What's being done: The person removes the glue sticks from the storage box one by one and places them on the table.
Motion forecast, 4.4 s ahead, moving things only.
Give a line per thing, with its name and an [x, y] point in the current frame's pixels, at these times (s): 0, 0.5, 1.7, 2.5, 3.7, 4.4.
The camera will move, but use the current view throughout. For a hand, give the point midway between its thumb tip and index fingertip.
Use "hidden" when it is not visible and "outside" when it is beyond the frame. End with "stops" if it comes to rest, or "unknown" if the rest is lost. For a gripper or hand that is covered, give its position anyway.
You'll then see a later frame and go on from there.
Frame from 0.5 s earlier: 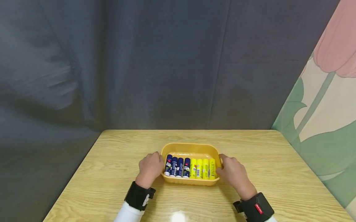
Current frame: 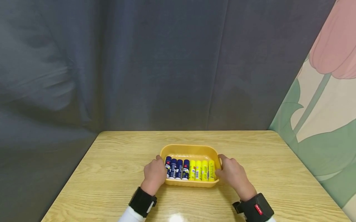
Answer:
right hand: [223, 164] [222, 164] [223, 164] [223, 164] [212, 169] [211, 165]

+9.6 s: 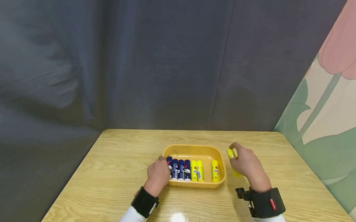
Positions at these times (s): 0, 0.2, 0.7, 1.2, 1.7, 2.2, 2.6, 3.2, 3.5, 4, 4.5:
yellow glue stick: [234, 163] [234, 163] [234, 165] [234, 166] [234, 169] stops
right hand: [235, 153] [235, 155] [235, 157] [236, 159] [234, 162] [234, 164] [234, 163] [235, 161] [235, 161] stops

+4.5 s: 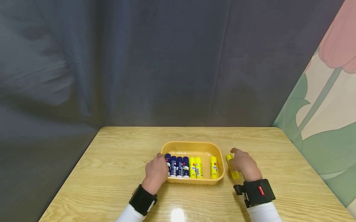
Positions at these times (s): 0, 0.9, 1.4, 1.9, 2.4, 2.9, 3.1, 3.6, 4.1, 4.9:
yellow glue stick: [214, 168] [214, 168] [214, 168] hidden hidden hidden hidden hidden hidden [210, 153]
right hand: [236, 158] [239, 152] [224, 152] [210, 161] [210, 163] [214, 164] [213, 163] [209, 158] [208, 158] [212, 151]

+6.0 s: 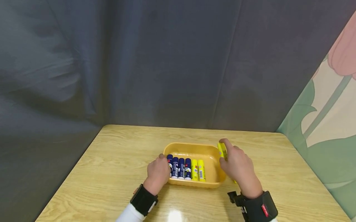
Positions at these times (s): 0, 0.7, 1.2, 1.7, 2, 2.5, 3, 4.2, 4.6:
yellow glue stick: [223, 152] [229, 152] [234, 153] [239, 155] [240, 160] [242, 162] [244, 164] [243, 168] [244, 169]
right hand: [225, 151] [232, 150] [237, 151] [241, 153] [242, 155] [243, 157] [246, 159] [244, 161] [245, 163]

